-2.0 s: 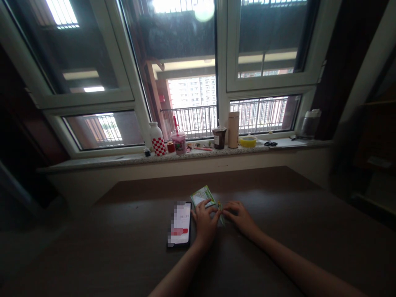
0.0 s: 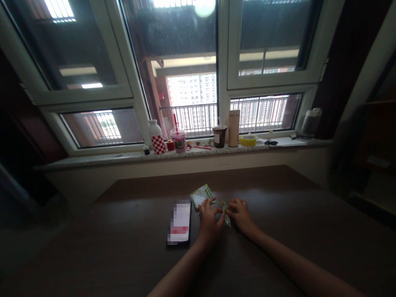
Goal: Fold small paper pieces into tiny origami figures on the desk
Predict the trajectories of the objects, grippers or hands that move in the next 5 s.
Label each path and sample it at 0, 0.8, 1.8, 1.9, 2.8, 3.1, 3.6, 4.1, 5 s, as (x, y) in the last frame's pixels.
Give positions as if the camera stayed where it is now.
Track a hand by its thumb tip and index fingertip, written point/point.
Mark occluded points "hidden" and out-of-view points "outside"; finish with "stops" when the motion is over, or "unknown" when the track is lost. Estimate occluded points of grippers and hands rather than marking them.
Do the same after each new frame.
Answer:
left hand: (222, 214)/(224, 213) (219, 212)/(222, 215) (219, 210)/(221, 211) (218, 210)/(220, 210) (221, 211)/(222, 214) (218, 207)/(219, 208) (215, 208)/(216, 204) (218, 214)/(221, 212) (221, 216)/(221, 216)

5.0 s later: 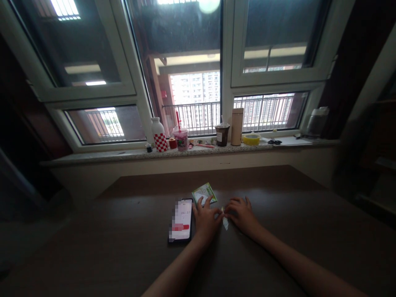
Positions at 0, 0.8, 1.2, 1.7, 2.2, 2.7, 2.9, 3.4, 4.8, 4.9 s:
small green folded paper: (225, 219) (224, 218) (223, 214) (222, 212) (223, 212) (223, 211) stops

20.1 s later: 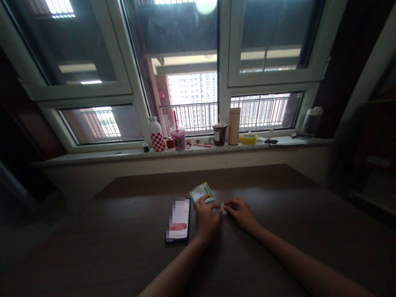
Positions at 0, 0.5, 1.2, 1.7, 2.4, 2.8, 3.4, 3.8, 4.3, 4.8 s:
right hand: (225, 207)/(224, 206) (224, 209)/(222, 208) (224, 212)/(223, 208) (225, 212)/(223, 207) (225, 211)/(225, 213) (226, 212)/(224, 214) (227, 213)/(225, 216) (224, 210)/(224, 206) stops

